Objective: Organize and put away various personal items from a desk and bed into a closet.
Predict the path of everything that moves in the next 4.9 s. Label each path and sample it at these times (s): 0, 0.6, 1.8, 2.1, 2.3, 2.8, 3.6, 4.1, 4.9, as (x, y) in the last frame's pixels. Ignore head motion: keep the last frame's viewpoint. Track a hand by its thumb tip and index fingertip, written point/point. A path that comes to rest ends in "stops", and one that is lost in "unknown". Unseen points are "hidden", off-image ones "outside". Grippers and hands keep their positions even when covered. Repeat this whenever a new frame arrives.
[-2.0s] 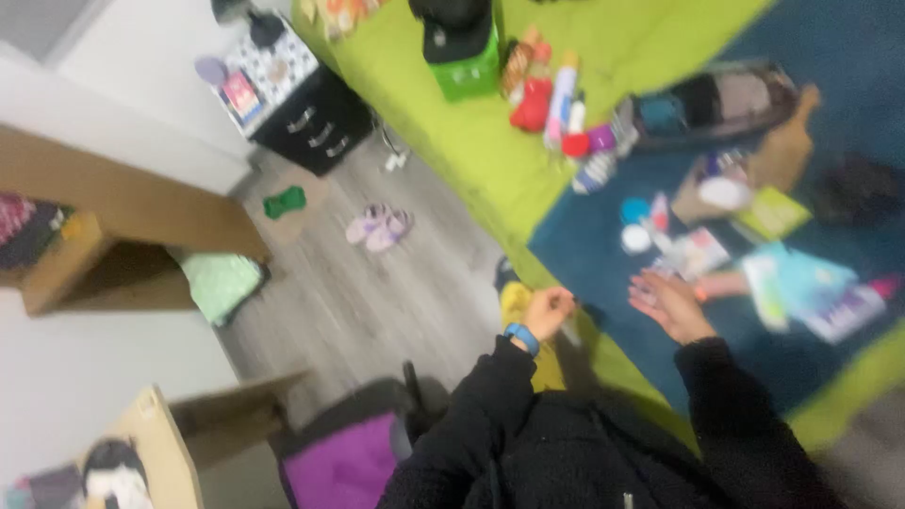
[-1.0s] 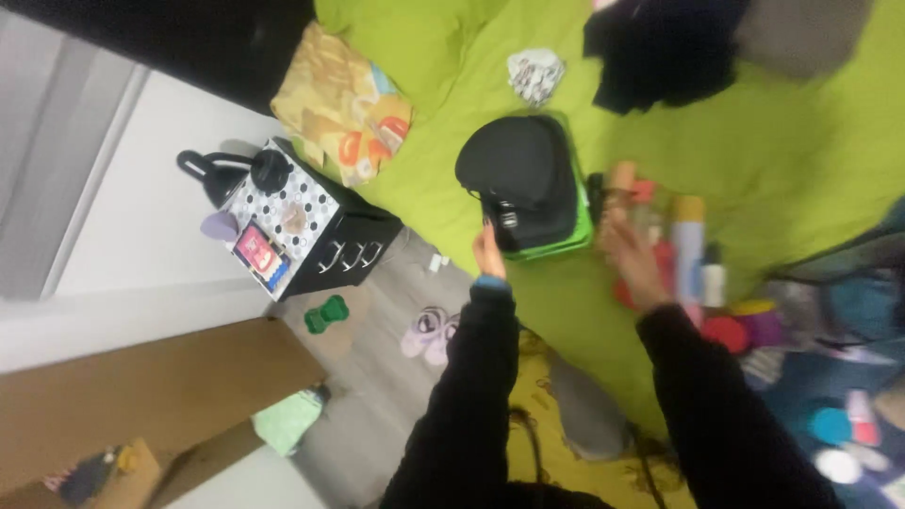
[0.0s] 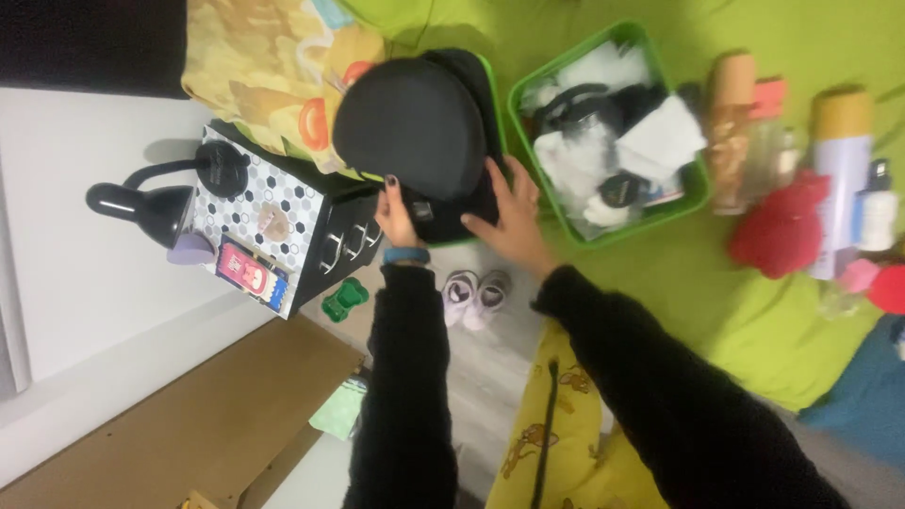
rectangular black zip case: (452, 195) (439, 157) stops
green perforated lid: (488, 148) (472, 195) stops
round black pouch with white logo: (583, 110) (583, 110) (583, 110) (574, 119) (564, 118) stops
black speckled cloth: (692, 102) hidden hidden hidden hidden (595, 56) (597, 73) (597, 73) (600, 61)
left hand: (390, 180)/(400, 179) (602, 193)/(584, 150) (583, 180)/(574, 151) (588, 199)/(584, 188) (581, 188)/(569, 151) (607, 222)/(561, 171) (578, 208)/(564, 173) (600, 241)/(589, 216) (613, 209)/(559, 133)
right hand: (464, 217)/(497, 160) (655, 175)/(642, 130) (610, 163)/(622, 120) (623, 108)/(630, 88) (635, 141)/(641, 111) (602, 116)/(590, 81) (636, 155)/(604, 107) (631, 163)/(636, 155) (600, 192)/(602, 77)

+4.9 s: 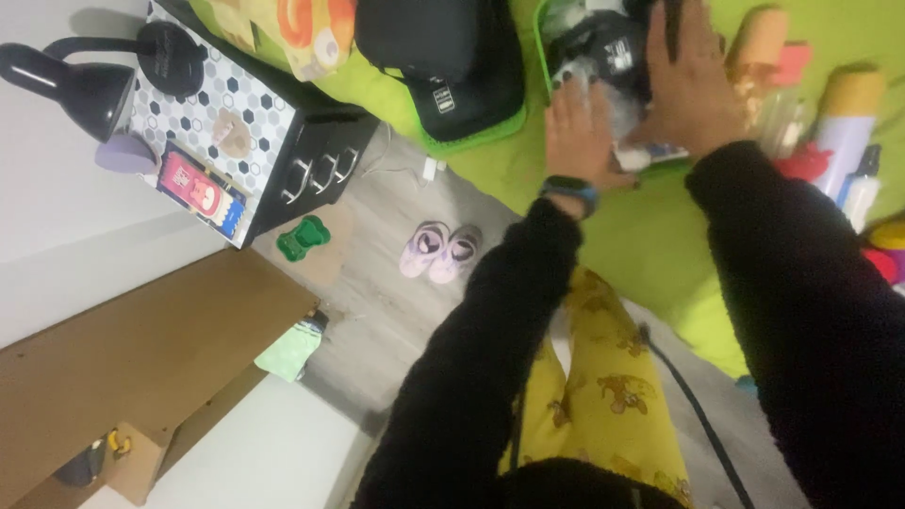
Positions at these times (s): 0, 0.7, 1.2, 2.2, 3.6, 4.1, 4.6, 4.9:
green perforated lid: (481, 137) (481, 137) (481, 137) (579, 122) (622, 79) (631, 66) (636, 71) (639, 96)
black speckled cloth: outside outside (663, 24) (663, 24) hidden hidden hidden hidden
left hand: (635, 163)/(595, 70) (607, 124)/(594, 87) (439, 157)/(412, 149) (534, 218)/(524, 190) (603, 99)/(576, 50) (616, 97)/(573, 47) (628, 101)/(579, 46) (598, 107)/(554, 57)
right hand: (628, 141)/(663, 5) (620, 115)/outside (645, 117)/(622, 69) (722, 157)/(704, 131) (634, 60)/outside (640, 40)/outside (635, 61)/outside (764, 54)/(798, 11)

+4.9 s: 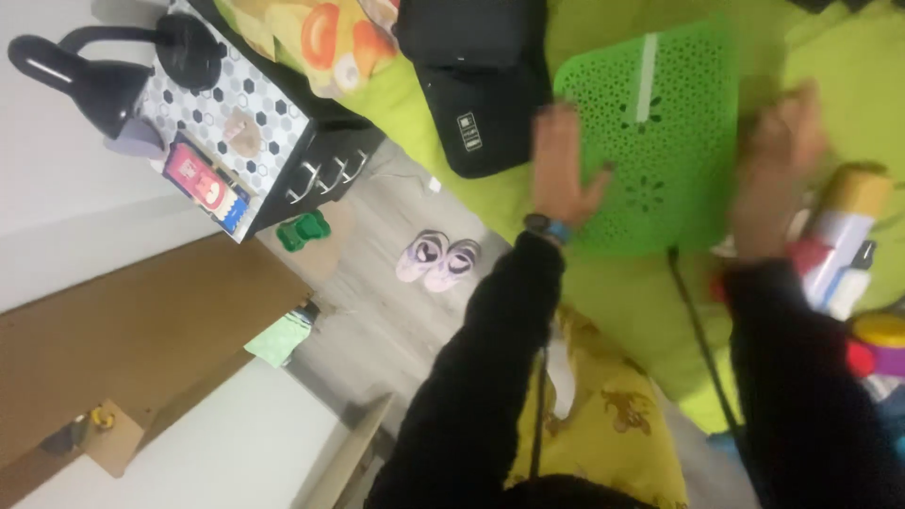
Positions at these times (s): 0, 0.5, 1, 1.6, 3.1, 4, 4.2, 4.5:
rounded black headphone case: (464, 23) (464, 23) (464, 23) (464, 23) (656, 167) (660, 194) (713, 274) outside
rectangular black zip case: (484, 105) (472, 97) (444, 192) (635, 190) (620, 271) (587, 267) (613, 347) outside
green perforated lid: (646, 144) (646, 144) (646, 144) (646, 144) (700, 276) (668, 304) (709, 394) outside
green plastic basket: (643, 247) (643, 247) (643, 247) (643, 247) (689, 285) (648, 317) (679, 401) outside
left hand: (600, 160)/(561, 107) (461, 113)/(439, 129) (399, 245)/(407, 218) (596, 239)/(551, 241) (578, 251)/(550, 222) (564, 151)/(579, 139) (693, 135)/(715, 124) outside
right hand: (767, 136)/(805, 96) (636, 229)/(625, 212) (631, 265)/(616, 252) (672, 300)/(625, 258) (687, 290)/(638, 255) (650, 320)/(615, 299) (679, 394)/(644, 372) outside

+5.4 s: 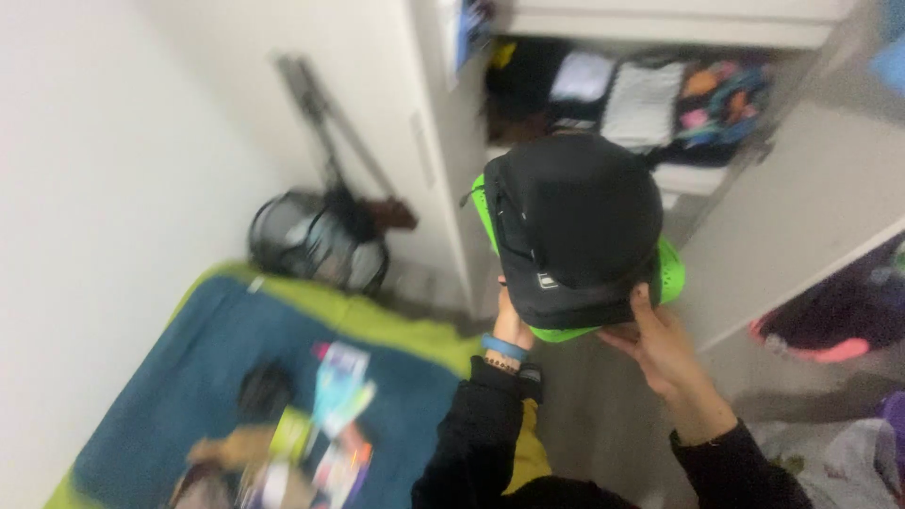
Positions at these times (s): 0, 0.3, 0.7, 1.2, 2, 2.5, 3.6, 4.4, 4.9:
rounded black headphone case: (587, 209) (702, 27) outside outside outside outside outside outside outside
rectangular black zip case: (566, 294) (662, 108) outside outside outside outside outside outside outside
green perforated lid: (667, 269) (764, 100) outside outside outside outside outside outside outside
green plastic basket: (568, 332) (645, 153) (728, 25) outside outside outside outside outside outside
left hand: (504, 271)/(535, 266) (606, 117)/(626, 114) outside outside outside outside outside outside outside
right hand: (639, 286)/(619, 294) (729, 81)/(705, 103) outside outside outside outside outside outside outside

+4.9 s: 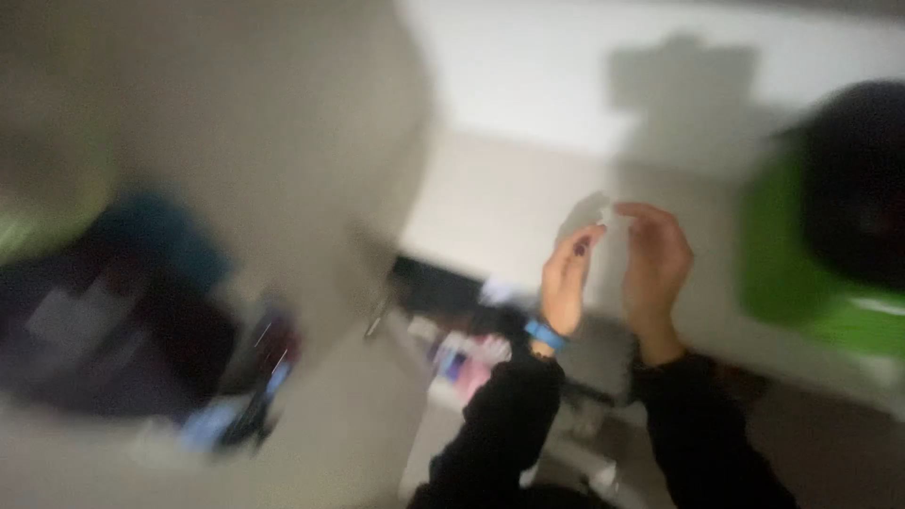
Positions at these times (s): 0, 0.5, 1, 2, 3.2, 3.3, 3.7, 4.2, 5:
clear organizer with folded garments: hidden outside outside outside outside outside outside (520, 423) (540, 116)
left hand: (582, 247)/(596, 226) outside outside outside outside outside outside (399, 376)/(413, 382) (523, 149)/(512, 125)
right hand: (636, 226)/(634, 213) outside outside outside outside outside outside (643, 448)/(642, 425) (583, 172)/(606, 150)

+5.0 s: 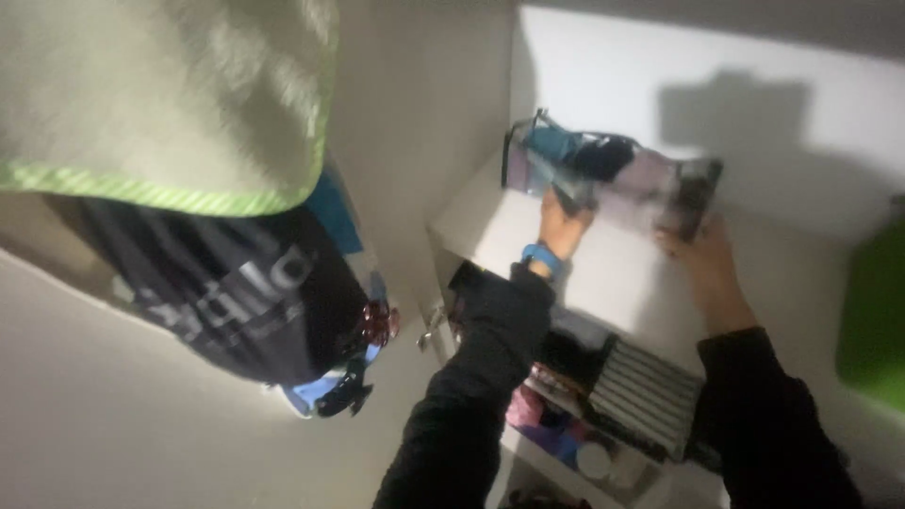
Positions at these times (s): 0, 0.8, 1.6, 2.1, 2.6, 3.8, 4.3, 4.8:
clear organizer with folded garments: (611, 173) (590, 149) hidden hidden hidden hidden hidden hidden
left hand: (589, 205)/(578, 179) (580, 195)/(551, 173) outside outside outside outside outside outside
right hand: (657, 235)/(684, 212) (635, 195)/(647, 169) outside outside outside outside outside outside

